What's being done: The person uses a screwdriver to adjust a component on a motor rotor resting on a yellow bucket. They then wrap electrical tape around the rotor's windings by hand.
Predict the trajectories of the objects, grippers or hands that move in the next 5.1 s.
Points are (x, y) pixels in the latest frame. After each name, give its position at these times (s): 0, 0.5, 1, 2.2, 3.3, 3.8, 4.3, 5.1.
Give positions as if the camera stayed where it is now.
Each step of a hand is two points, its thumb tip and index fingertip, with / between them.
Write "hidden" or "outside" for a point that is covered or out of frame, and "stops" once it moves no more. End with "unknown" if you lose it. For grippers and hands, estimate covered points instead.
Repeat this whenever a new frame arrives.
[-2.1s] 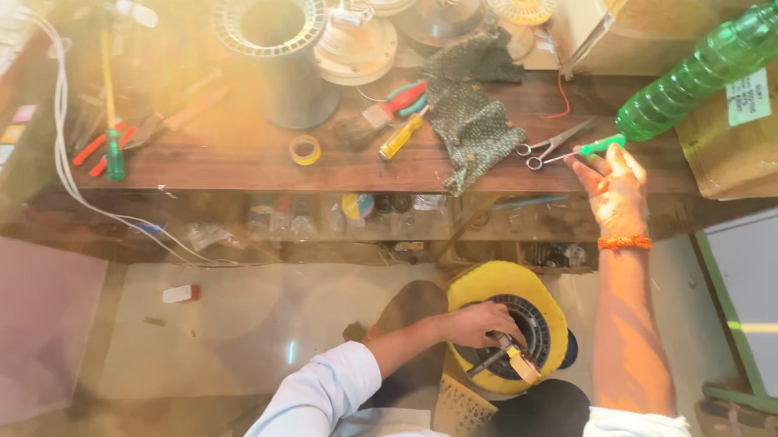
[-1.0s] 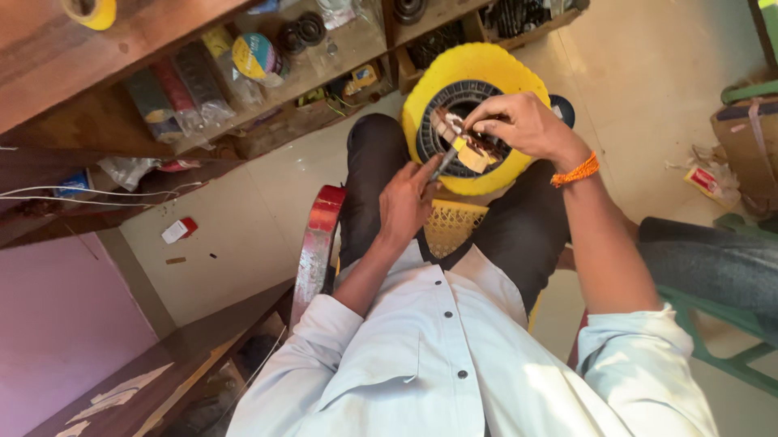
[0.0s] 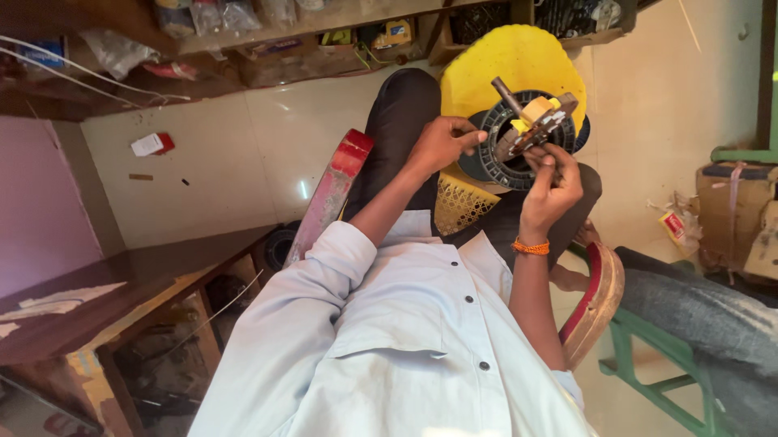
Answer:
motor rotor with shaft and yellow tape: (535, 126) (537, 124) (537, 124) (517, 128) (530, 136) (527, 133) (527, 127) (543, 130)
left hand: (486, 136)/(480, 137) (426, 96)/(421, 94) (433, 129)/(439, 136) (509, 159)/(503, 135) (498, 160)/(531, 115) (492, 154)/(517, 110) (494, 121)/(529, 102) (528, 158)/(530, 147)
right hand: (550, 155)/(548, 145) (534, 169)/(527, 161) (486, 132)/(463, 117) (509, 119)/(512, 115) (584, 131)/(575, 120) (548, 169)/(538, 154) (534, 190)/(519, 164) (552, 176)/(550, 172)

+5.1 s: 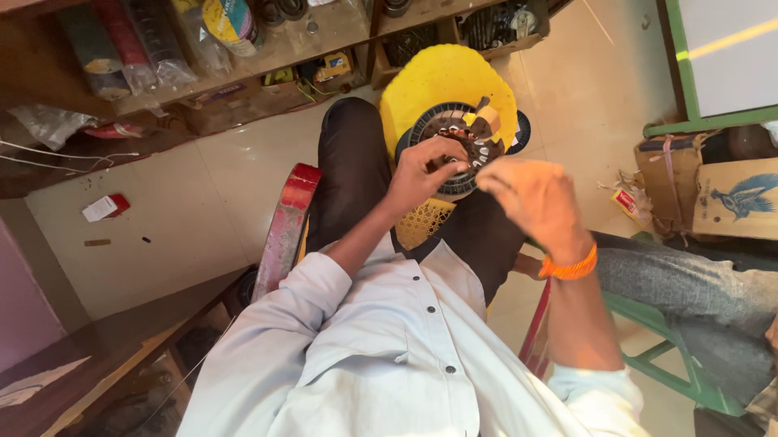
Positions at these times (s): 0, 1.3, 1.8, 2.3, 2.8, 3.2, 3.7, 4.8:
left hand: (464, 166)/(465, 156) (457, 146)/(457, 150) (456, 139)/(457, 144) (457, 138)/(457, 144) (460, 138)/(456, 143) (463, 173)/(465, 161) (464, 139)/(464, 139) (463, 144)/(463, 138)
right hand: (485, 179)/(483, 176) (518, 117)/(517, 120) (534, 144)/(531, 139) (513, 159)/(510, 154) (446, 192)/(445, 193) (481, 186)/(480, 180) (498, 93)/(495, 90) (505, 84)/(506, 86)

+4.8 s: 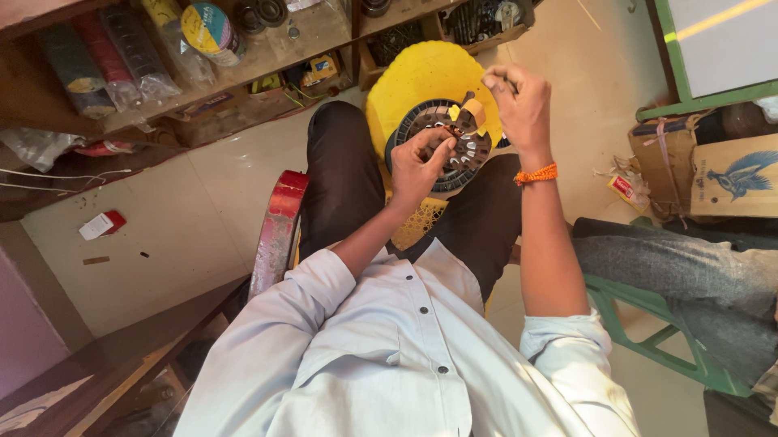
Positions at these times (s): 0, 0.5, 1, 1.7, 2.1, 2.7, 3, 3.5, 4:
left hand: (451, 141)/(451, 135) (452, 138)/(449, 133) (452, 136)/(449, 133) (438, 135)/(435, 129) (459, 147)/(486, 77) (449, 147)/(429, 90) (449, 150)/(446, 112) (442, 122)/(450, 125) (439, 134)/(450, 130)
right hand: (489, 78)/(490, 81) (522, 123)/(520, 121) (468, 153)/(464, 142) (465, 175)/(456, 153) (468, 168)/(461, 151) (465, 168)/(461, 163) (454, 185)/(452, 180) (466, 169)/(450, 163) (452, 163)/(450, 163)

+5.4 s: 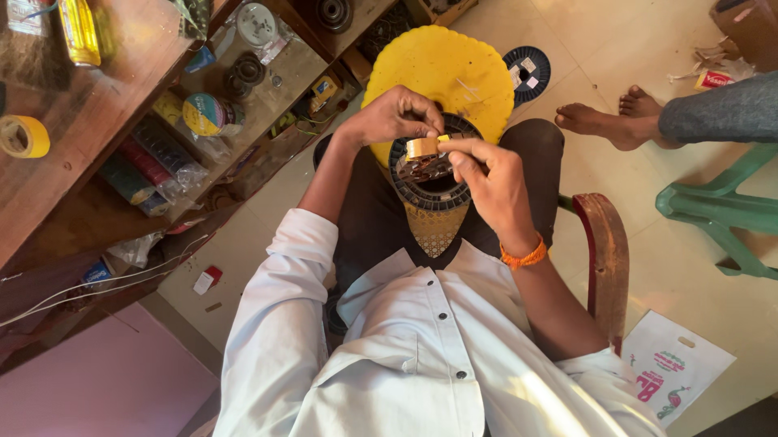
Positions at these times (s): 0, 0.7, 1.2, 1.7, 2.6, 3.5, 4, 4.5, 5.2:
motor rotor with shaft and yellow tape: (432, 158) (436, 168) (436, 168) (444, 149) stops
left hand: (435, 137)/(439, 132) (404, 90)/(399, 82) (466, 217)/(467, 205) (447, 164)/(453, 159) (437, 181)/(421, 170) (454, 157)/(450, 131) (451, 156)/(441, 115) (449, 156)/(440, 128) (446, 161)/(445, 125)
right hand: (453, 155)/(443, 149) (465, 212)/(454, 202) (474, 207)/(478, 203) (429, 94)/(431, 84) (460, 70)/(461, 64) (493, 103)/(498, 103) (480, 133)/(484, 129) (494, 139)/(491, 141) (457, 200)/(458, 194)

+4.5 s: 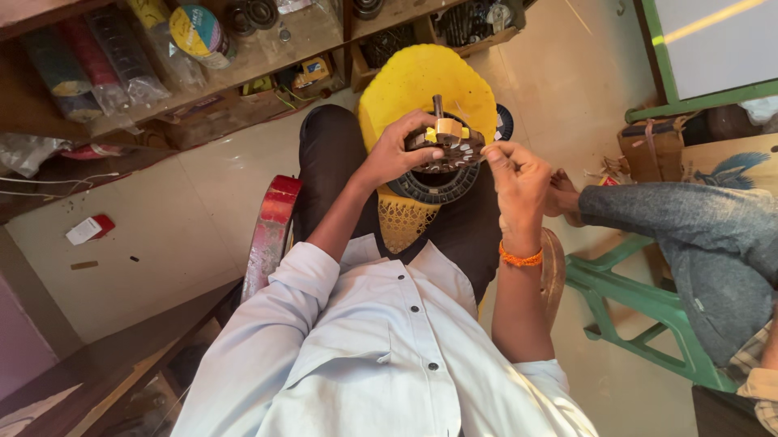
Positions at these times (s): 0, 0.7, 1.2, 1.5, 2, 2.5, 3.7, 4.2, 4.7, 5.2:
motor rotor with shaft and yellow tape: (447, 144) (443, 147) (440, 146) (435, 146) (431, 146) (436, 145) (441, 147) (442, 146) (450, 141) (451, 138)
left hand: (443, 155)/(442, 127) (439, 159)/(443, 129) (432, 157)/(437, 131) (427, 157)/(432, 136) (425, 160)/(433, 130) (426, 160)/(435, 130) (428, 159)/(422, 122) (440, 172)/(440, 164) (440, 157)/(446, 152) (444, 151)/(450, 151)
right hand: (491, 148)/(485, 151) (439, 196)/(440, 192) (442, 179)/(441, 171) (449, 181)/(440, 170) (468, 143)/(454, 148) (449, 162)/(444, 160) (436, 203)/(433, 188) (467, 150)/(463, 147) (435, 96)/(432, 92) (453, 94)/(452, 92)

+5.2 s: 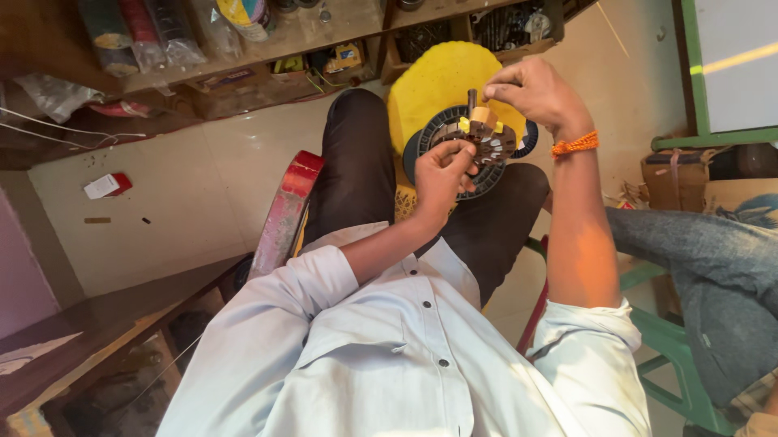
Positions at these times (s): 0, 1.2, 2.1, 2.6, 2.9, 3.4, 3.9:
motor rotor with shaft and yellow tape: (479, 136) (480, 140) (481, 137) (480, 142) (478, 142) (479, 152) (484, 140)
left hand: (471, 148)/(476, 149) (456, 153)/(450, 127) (487, 139)/(465, 107) (477, 152)/(480, 121) (477, 157)/(481, 125) (475, 190)/(479, 180) (476, 148)/(479, 149)
right hand: (487, 92)/(486, 91) (533, 112)/(529, 114) (508, 162)/(507, 154) (485, 184)/(482, 179) (469, 193)/(466, 188) (484, 209)/(483, 204) (476, 107)/(474, 102)

